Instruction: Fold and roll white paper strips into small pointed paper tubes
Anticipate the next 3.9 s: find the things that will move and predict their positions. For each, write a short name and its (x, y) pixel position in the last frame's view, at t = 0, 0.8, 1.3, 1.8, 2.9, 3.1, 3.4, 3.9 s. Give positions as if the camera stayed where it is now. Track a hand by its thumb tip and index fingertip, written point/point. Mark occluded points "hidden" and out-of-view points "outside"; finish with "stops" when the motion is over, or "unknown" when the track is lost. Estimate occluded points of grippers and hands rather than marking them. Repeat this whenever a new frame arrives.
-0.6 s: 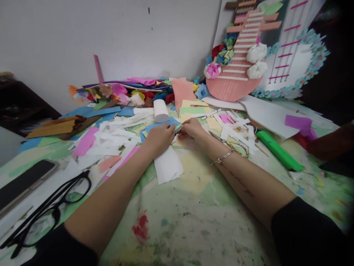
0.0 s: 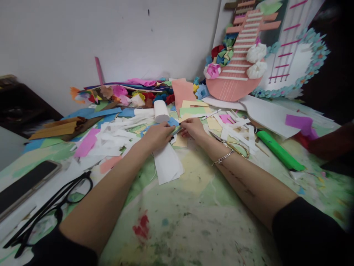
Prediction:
white rectangular paper sheet: (169, 163) (169, 163) (169, 163) (169, 163) (136, 145) (191, 173) (211, 173) (216, 169)
left hand: (170, 135)/(175, 130) (173, 136)/(174, 130) (172, 139)/(173, 131) (166, 146)/(170, 138) (127, 133)/(132, 134) (184, 152)/(182, 154) (203, 144)/(202, 148) (194, 148)/(186, 139)
right hand: (181, 127)/(178, 126) (184, 126)/(178, 121) (176, 132)/(172, 131) (190, 148)/(184, 144) (223, 168)/(212, 159) (222, 184)/(210, 152) (220, 183)/(208, 153) (221, 169)/(209, 158)

